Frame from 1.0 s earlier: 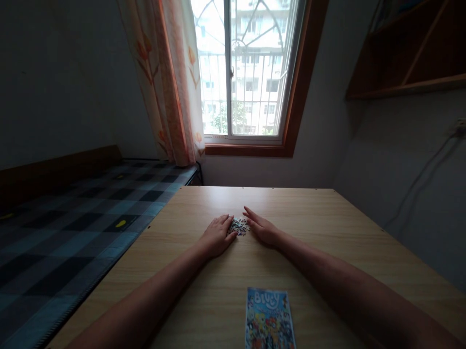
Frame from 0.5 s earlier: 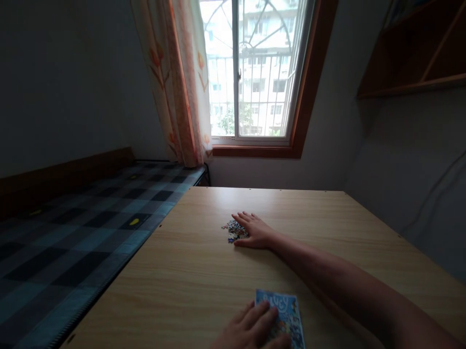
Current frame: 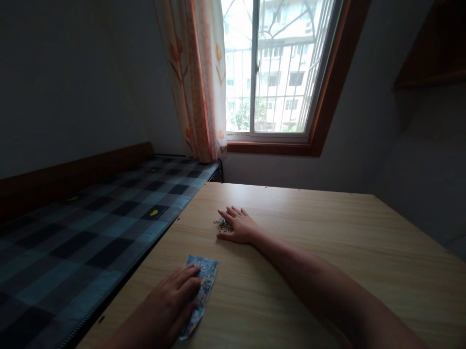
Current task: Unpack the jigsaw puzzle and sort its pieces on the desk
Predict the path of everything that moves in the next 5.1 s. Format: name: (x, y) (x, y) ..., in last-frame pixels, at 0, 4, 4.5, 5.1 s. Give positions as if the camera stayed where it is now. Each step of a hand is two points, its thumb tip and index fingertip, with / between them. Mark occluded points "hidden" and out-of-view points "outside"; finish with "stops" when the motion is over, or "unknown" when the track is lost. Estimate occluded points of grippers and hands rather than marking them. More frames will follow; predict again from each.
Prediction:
blue Bluey puzzle packet: (197, 293) (182, 252) stops

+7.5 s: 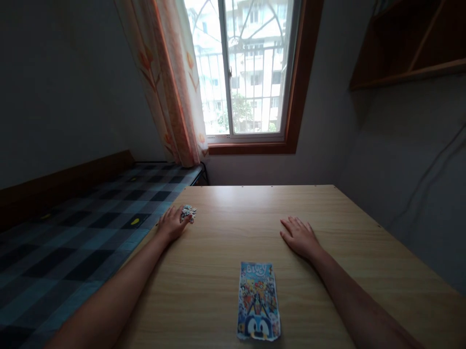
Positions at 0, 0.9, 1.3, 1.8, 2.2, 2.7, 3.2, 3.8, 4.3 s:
blue Bluey puzzle packet: (258, 299) (258, 299) (258, 299) (256, 312) (260, 320) (257, 330) (260, 329) (259, 318) (259, 318)
pile of jigsaw pieces: (186, 213) (208, 214) (235, 220) (254, 237) (257, 243) (258, 248) (253, 253) stops
left hand: (188, 215)/(183, 206) (212, 217)/(211, 207) (240, 225)/(240, 214) (259, 246)/(260, 228) (261, 251)/(262, 232) (264, 259)/(265, 239) (246, 229)/(249, 222) (239, 229)/(239, 222) (234, 226)/(238, 223)

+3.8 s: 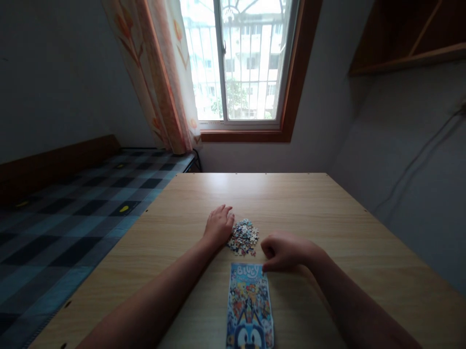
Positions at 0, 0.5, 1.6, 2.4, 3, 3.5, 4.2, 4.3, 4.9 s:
blue jigsaw piece: hidden hidden hidden (244, 224) (219, 216) (219, 216) (220, 211) (220, 210) (219, 207)
left hand: (231, 215)/(232, 209) (226, 211)/(230, 209) (235, 225)/(239, 220) (244, 228)/(248, 224) (218, 211)/(220, 211) (214, 217)/(220, 218) (219, 214)/(222, 215) (219, 214)/(222, 214) (242, 229)/(251, 223)
right hand: (267, 271)/(274, 261) (261, 229)/(265, 234) (252, 226)/(250, 223) (246, 227)/(246, 228) (257, 224)/(249, 223) (254, 225)/(248, 224) (253, 223)/(251, 226) (254, 222)/(252, 224) (249, 223)/(249, 226)

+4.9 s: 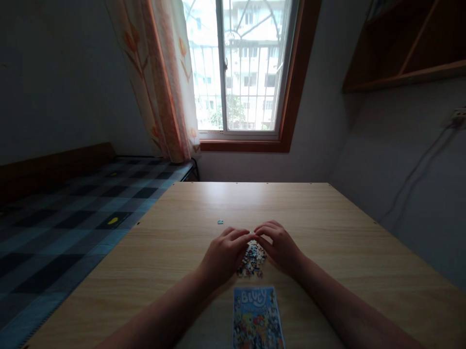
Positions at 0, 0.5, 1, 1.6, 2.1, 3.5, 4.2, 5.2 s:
left hand: (247, 245)/(257, 238) (229, 230)/(232, 232) (215, 228)/(218, 221) (226, 233)/(218, 220) (211, 209)/(215, 202) (211, 204)/(209, 197) (215, 201)/(211, 196) (218, 199)/(214, 203)
right hand: (255, 237)/(255, 241) (258, 237)/(253, 234) (266, 232)/(260, 220) (267, 230)/(260, 219) (266, 231)/(262, 217) (256, 214)/(258, 206) unknown

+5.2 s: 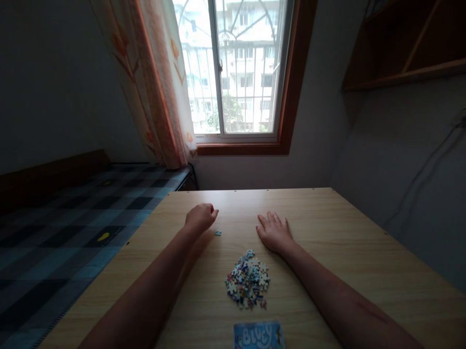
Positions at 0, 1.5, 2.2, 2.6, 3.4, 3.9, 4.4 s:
blue jigsaw piece: (218, 233) (218, 233) (218, 233) (214, 219) (218, 210) (216, 207) (216, 206)
left hand: (216, 212)/(213, 216) (200, 210)/(206, 206) (203, 213)/(205, 210) (207, 211)/(210, 209) (212, 210)/(216, 212) stops
right hand: (258, 226)/(260, 216) (257, 227)/(257, 217) (228, 220)/(223, 221) (223, 216)/(217, 217) (224, 212)/(222, 211) (223, 209)/(220, 209) (222, 208)/(218, 209)

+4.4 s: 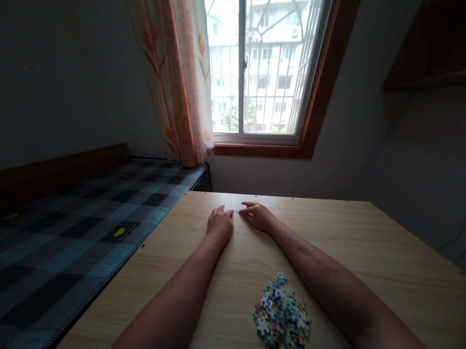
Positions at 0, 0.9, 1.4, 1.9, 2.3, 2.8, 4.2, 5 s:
multicolored jigsaw piece: hidden hidden hidden hidden hidden hidden (290, 283) (298, 277)
left hand: (232, 214)/(233, 214) (233, 214)/(234, 213) (224, 215)/(223, 206) (226, 214)/(221, 206) (228, 212)/(222, 202) (228, 212)/(222, 201) (225, 210)/(225, 209) (227, 213)/(226, 208)
right hand: (243, 214)/(238, 213) (243, 213)/(238, 213) (251, 208)/(247, 202) (257, 213)/(259, 203) (281, 256)/(274, 246) (287, 281)/(278, 269) (295, 292)/(288, 280) (301, 274)/(298, 270)

